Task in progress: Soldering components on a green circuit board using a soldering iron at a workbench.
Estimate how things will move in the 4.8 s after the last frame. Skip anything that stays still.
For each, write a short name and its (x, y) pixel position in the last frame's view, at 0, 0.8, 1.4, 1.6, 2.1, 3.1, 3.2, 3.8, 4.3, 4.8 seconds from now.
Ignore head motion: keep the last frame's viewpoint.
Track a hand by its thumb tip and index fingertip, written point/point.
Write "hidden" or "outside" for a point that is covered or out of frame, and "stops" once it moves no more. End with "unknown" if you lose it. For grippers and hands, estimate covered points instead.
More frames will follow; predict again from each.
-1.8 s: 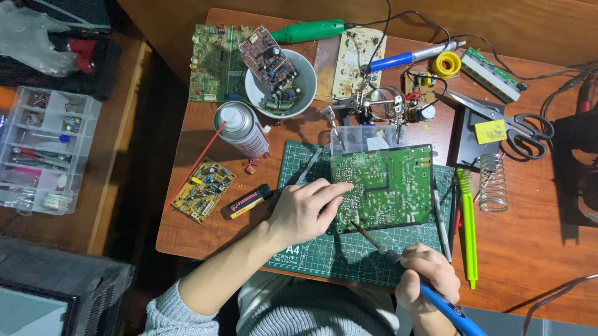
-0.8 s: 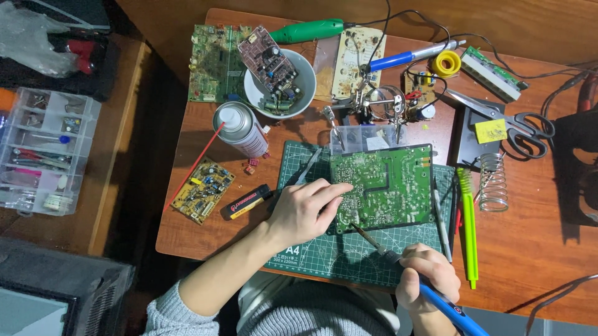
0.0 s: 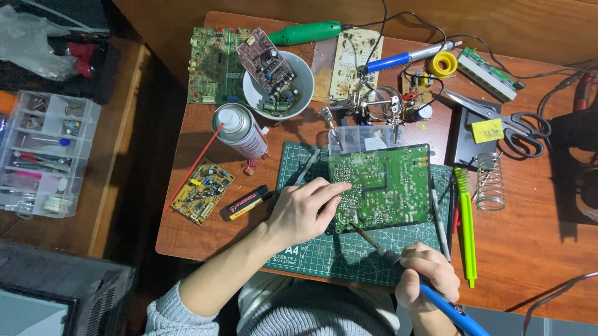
blue-handled soldering iron: (426, 290) (461, 281) (433, 285) (434, 286) (444, 290) (464, 305) (462, 303) (464, 303) (439, 293) (422, 286)
right hand: (413, 271)/(404, 262) (440, 261)/(433, 255) (417, 267)/(412, 260) (418, 267)/(413, 260) (433, 273)/(425, 262) (451, 279)/(441, 278) (449, 277)/(440, 278) (451, 279)/(442, 275) (425, 270)/(416, 264) (408, 269)/(401, 258)

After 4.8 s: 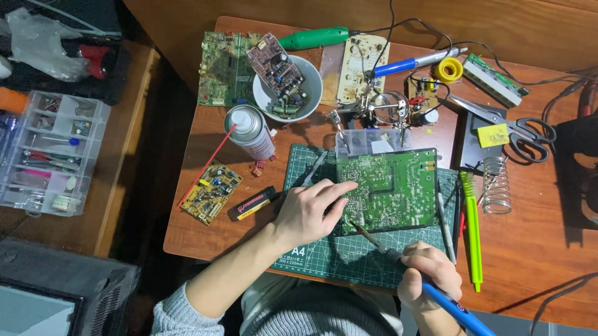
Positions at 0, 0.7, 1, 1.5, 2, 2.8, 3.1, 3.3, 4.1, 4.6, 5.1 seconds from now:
blue-handled soldering iron: (428, 288) (426, 287) (424, 289) (426, 289) (425, 288) (427, 290) (429, 291) (435, 293) (444, 268) (454, 268) (454, 266)
black tweezers: (301, 180) (301, 180) (301, 180) (301, 180) (301, 180) (301, 180) (304, 176) (302, 174) (305, 173) (312, 208) (322, 216)
flat black and yellow case with red label: (253, 203) (253, 203) (253, 203) (253, 203) (253, 203) (253, 203) (253, 203) (253, 203) (243, 213) (256, 202) (256, 202)
left hand: (344, 199)/(355, 185) (343, 197)/(354, 183) (340, 195)/(353, 182) (318, 200)/(319, 184) (293, 214)/(294, 204) (294, 198)/(298, 178) (299, 186)/(304, 167) (296, 182)/(303, 165) (303, 182)/(301, 181) (320, 213)/(320, 207) (324, 221)/(326, 213)
right hand: (414, 271)/(406, 261) (411, 271)/(406, 259) (408, 272)/(401, 263) (411, 271)/(403, 263) (409, 270)/(402, 262) (413, 276)/(407, 262) (414, 275)/(408, 263) (422, 276)/(413, 263) (415, 248)/(410, 243) (432, 251)/(423, 244) (433, 248)/(424, 243)

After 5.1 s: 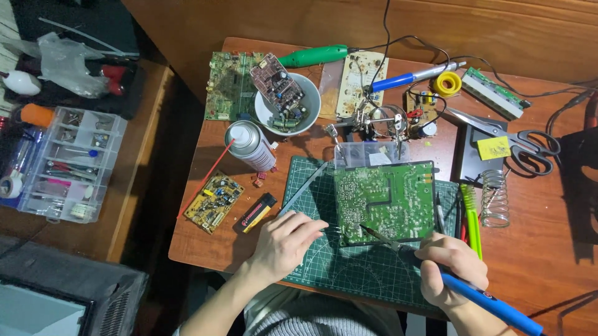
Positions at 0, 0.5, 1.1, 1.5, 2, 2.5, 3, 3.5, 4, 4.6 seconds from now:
blue-handled soldering iron: (448, 280) (443, 283) (437, 284) (435, 285) (431, 284) stops
black tweezers: (320, 228) (312, 219) (315, 219) (314, 219) (315, 221) (317, 213) (319, 213) stops
left hand: (322, 233)/(324, 224) (313, 217)/(329, 220) (316, 219)/(332, 220) (315, 219)/(330, 220) (321, 218)/(330, 224) (323, 210)/(331, 219) (327, 211)/(330, 219) stops
right hand: (427, 261)/(420, 256) (422, 263)/(416, 260) (416, 265)/(409, 263) (411, 263)/(406, 264) (406, 264)/(402, 263) stops

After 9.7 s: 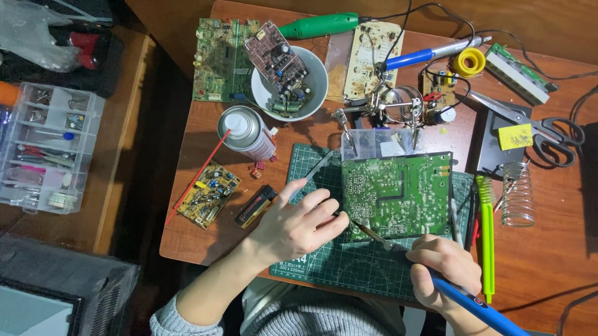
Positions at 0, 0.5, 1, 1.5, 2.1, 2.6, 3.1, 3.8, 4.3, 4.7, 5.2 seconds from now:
right hand: (416, 263)/(410, 257) (415, 264)/(408, 259) (414, 262)/(409, 257) (423, 266)/(414, 259) (420, 264)/(413, 258) (428, 268)/(420, 261) (420, 268)/(412, 262) (419, 270)/(410, 265) (416, 269)/(409, 265) stops

